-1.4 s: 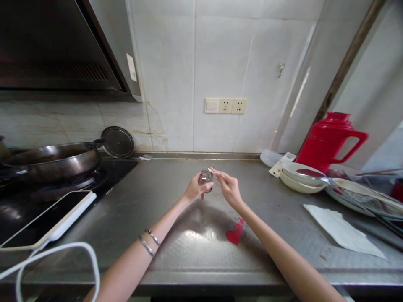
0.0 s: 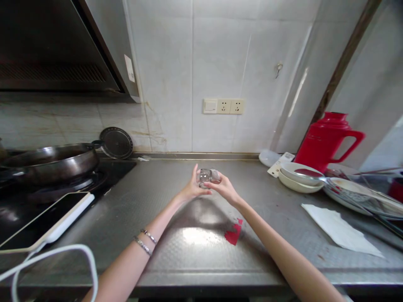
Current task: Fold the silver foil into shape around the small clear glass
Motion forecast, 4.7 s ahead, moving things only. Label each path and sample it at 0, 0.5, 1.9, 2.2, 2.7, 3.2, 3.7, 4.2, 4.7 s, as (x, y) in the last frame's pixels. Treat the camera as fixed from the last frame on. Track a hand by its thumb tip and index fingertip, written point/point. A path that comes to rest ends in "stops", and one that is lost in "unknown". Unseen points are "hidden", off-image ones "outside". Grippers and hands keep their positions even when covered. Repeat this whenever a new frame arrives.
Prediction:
left hand: (212, 192)/(197, 163) (211, 192)/(206, 174) stops
right hand: (205, 183)/(205, 174) (209, 177)/(204, 173) (214, 176)/(206, 171) (212, 180)/(204, 174) (211, 183)/(202, 176) (212, 180)/(204, 175) (215, 179)/(207, 174) stops

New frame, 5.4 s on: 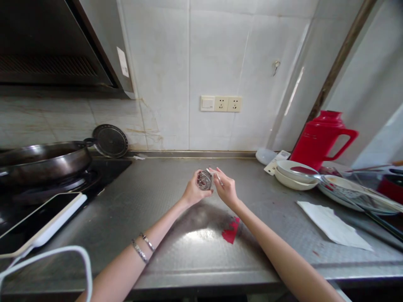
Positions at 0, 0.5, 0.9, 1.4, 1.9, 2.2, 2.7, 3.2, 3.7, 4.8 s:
right hand: (215, 177)/(206, 172) (205, 190)/(198, 182) (205, 190)/(197, 183) (205, 190)/(198, 183) (206, 188)/(198, 182) (210, 181)/(202, 176) (213, 175)/(205, 174) (214, 175)/(207, 172) (209, 186)/(200, 177) (206, 187)/(198, 180)

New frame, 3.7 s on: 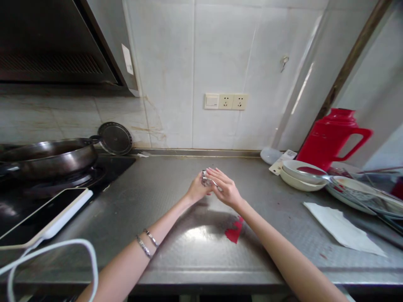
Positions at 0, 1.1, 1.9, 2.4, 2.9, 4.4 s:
left hand: (218, 186)/(212, 175) (217, 188)/(208, 174) (216, 185)/(207, 173) (216, 185)/(207, 173) (216, 185)/(208, 173) (213, 199)/(207, 168)

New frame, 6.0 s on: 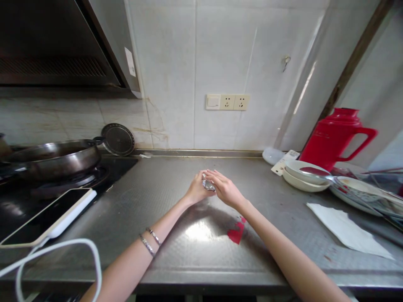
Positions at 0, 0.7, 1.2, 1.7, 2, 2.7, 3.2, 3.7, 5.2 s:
right hand: (214, 183)/(202, 178) (217, 180)/(207, 174) (217, 180)/(208, 174) (220, 176)/(211, 170) (219, 175)/(211, 169) (219, 174)/(211, 170) (219, 175)/(211, 171) (216, 182)/(207, 176) (215, 185)/(203, 180)

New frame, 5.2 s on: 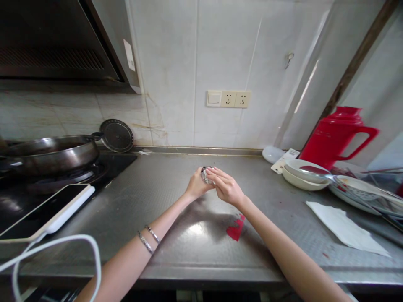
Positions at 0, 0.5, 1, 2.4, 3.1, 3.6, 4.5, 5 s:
left hand: (216, 184)/(209, 173) (217, 185)/(210, 172) (218, 181)/(210, 170) (221, 184)/(214, 171) (217, 175)/(217, 178) (220, 193)/(208, 163) (219, 189)/(210, 170) (218, 189)/(210, 171)
right hand: (215, 182)/(203, 177) (219, 181)/(206, 176) (220, 174)/(212, 170) (223, 170)/(215, 166) (207, 189)/(207, 164) (208, 180)/(210, 162) (215, 172)/(208, 168) (215, 177)/(207, 171)

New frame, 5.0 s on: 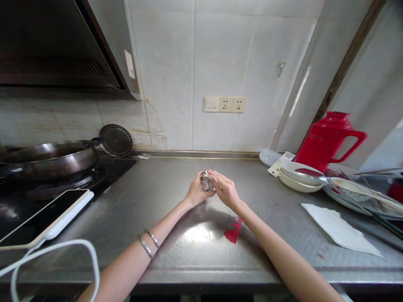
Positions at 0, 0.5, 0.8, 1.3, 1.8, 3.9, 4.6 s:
right hand: (212, 181)/(205, 175) (210, 186)/(202, 178) (213, 177)/(206, 173) (208, 188)/(199, 180) (213, 180)/(205, 174) (207, 193)/(197, 188) (213, 184)/(205, 178)

